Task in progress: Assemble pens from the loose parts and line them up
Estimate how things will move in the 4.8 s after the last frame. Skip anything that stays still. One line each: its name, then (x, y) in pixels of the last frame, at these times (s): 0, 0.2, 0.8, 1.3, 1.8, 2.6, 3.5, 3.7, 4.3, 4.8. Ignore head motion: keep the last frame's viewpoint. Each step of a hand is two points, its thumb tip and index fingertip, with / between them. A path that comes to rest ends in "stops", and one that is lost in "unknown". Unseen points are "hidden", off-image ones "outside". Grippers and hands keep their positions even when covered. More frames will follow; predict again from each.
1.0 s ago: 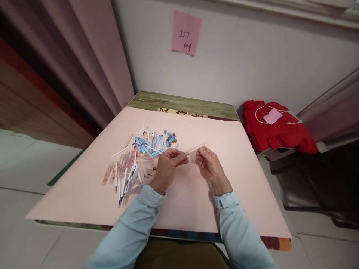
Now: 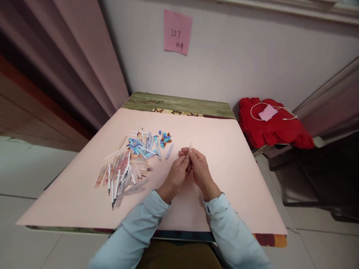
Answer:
peach pen: (188, 153) (192, 152) (195, 153) (193, 155) (192, 153) (197, 158) (196, 158) (199, 162) (193, 154) (194, 157)
left hand: (193, 155)/(192, 164) (195, 157)/(197, 162) (198, 156)/(198, 167) (196, 157)/(195, 168) (194, 156)/(192, 161) (200, 159)/(199, 169) (197, 158)/(196, 170) (200, 160)/(199, 173) (195, 156)/(191, 167) (197, 158)/(195, 167)
right hand: (189, 149)/(182, 152) (193, 149)/(187, 157) (197, 149)/(190, 151) (200, 146)/(187, 147) (193, 149)/(188, 144) (201, 145)/(193, 157) (199, 146)/(192, 155) (206, 142)/(197, 159) (190, 153)/(186, 152) (195, 148)/(189, 156)

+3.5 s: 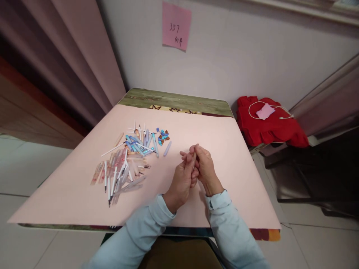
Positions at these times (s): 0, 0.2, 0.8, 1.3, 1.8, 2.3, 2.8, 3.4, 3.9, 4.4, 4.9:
peach pen: (194, 155) (198, 159) (191, 151) (192, 154) (191, 162) (191, 152) (194, 155) (190, 152) (189, 167) (178, 149) (165, 156)
left hand: (195, 155)/(194, 167) (198, 158)/(197, 170) (193, 152)/(189, 164) (195, 155)/(193, 164) (193, 154)/(197, 163) (196, 154)/(194, 161) (198, 157)/(198, 166) (195, 153)/(192, 164) (191, 148)/(194, 157) (174, 148)/(172, 147) (163, 145)/(165, 148)
right hand: (197, 143)/(191, 152) (205, 139)/(196, 156) (189, 150)/(184, 149) (194, 145)/(187, 153) (193, 148)/(185, 145) (190, 149)/(187, 146) (199, 142)/(189, 152) (191, 147)/(188, 152) (191, 147)/(188, 149) (194, 147)/(193, 149) (170, 163)/(168, 166)

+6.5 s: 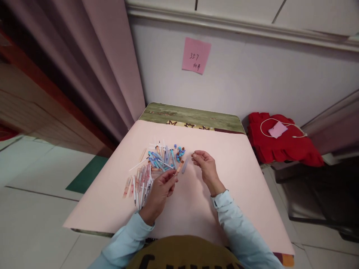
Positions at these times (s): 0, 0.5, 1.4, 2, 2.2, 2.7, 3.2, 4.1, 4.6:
peach pen: (177, 171) (183, 181) (192, 183) (194, 186) (195, 186) (193, 186) (195, 181) (199, 180) (232, 159)
brown pen topper: (193, 155) (198, 163) (200, 166) (201, 170) (201, 170) (188, 164) (193, 158) (195, 159) (232, 146)
left hand: (179, 176)/(177, 173) (187, 186)/(185, 180) (193, 190)/(190, 187) (195, 192)/(196, 190) (196, 192)/(196, 189) (196, 185)/(194, 181) (194, 168)/(189, 155) (199, 161)/(197, 156) (202, 186)/(201, 180)
right hand: (194, 155)/(195, 154) (201, 164)/(200, 160) (203, 167)/(203, 163) (203, 172)/(201, 167) (203, 172)/(201, 168) (199, 180)/(199, 173) (196, 190)/(196, 184) (198, 187)/(199, 184) (234, 167)/(233, 166)

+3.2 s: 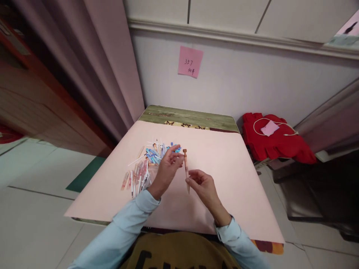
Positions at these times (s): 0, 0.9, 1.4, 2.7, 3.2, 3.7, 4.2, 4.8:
peach pen: (187, 172) (190, 171) (224, 154) (229, 148) (228, 148) (229, 152) stops
brown pen topper: (185, 151) (187, 151) (223, 142) (227, 139) stops
left hand: (184, 158)/(181, 148) (189, 152)/(188, 149) (194, 177)/(194, 173) (192, 181)/(195, 180) (192, 182)/(195, 181) (191, 183)/(195, 182) (155, 146)/(154, 146) (153, 165)/(154, 162)
right hand: (186, 179)/(187, 174) (189, 177)/(191, 175) (225, 161)/(225, 161) (231, 152)/(231, 153) (230, 151)/(232, 153) (197, 160)/(196, 162) (194, 163)/(193, 164) (194, 162)/(193, 164)

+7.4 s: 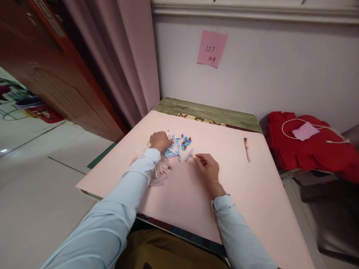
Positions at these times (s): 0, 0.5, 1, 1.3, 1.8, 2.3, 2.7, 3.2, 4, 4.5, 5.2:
peach pen barrel with brown end: (196, 157) (183, 163) stops
pale peach pen tip section: hidden hidden (174, 134) (198, 153) (204, 150) (205, 150) (203, 150) (204, 151) (210, 148) (208, 148) (211, 153)
blue pen barrel: hidden hidden hidden hidden hidden hidden hidden hidden (199, 150) (196, 149) (160, 141)
left hand: (172, 143)/(167, 142) (172, 143)/(166, 140) (179, 133)/(175, 134) (201, 149)/(199, 151) (183, 142)/(185, 140) (191, 149)/(193, 149) (188, 151)/(187, 151) (191, 154)/(189, 153) (201, 149)/(199, 147) (194, 154)/(195, 154) (166, 138)/(165, 139)
right hand: (197, 159)/(196, 158) (192, 164)/(187, 161) (198, 158)/(196, 155) (198, 156)/(197, 153) (204, 152)/(201, 153) (204, 152)/(203, 149) (202, 153)/(203, 153) (206, 151)/(204, 150) (208, 151)/(211, 149) (207, 152)/(208, 151) (208, 155)/(212, 151)

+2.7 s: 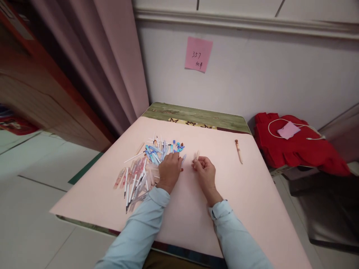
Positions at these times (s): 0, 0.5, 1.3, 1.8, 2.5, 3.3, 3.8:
pale peach pen tip section: (196, 157) (197, 158) (203, 154) (201, 155) (204, 159) (199, 157) (197, 157)
blue pen barrel: hidden hidden (192, 158) (189, 156) (150, 152) (146, 147) hidden
left hand: (181, 159)/(180, 159) (184, 162)/(182, 161) (194, 157)/(192, 155) (187, 162)/(188, 161) (156, 149)/(154, 149) (148, 154)/(148, 155) (151, 149)/(156, 148)
right hand: (195, 160)/(196, 160) (199, 158)/(197, 157) (201, 158)/(204, 155) (200, 158)/(202, 157) (201, 162)/(205, 157) (196, 161)/(199, 159) (195, 162)/(196, 161)

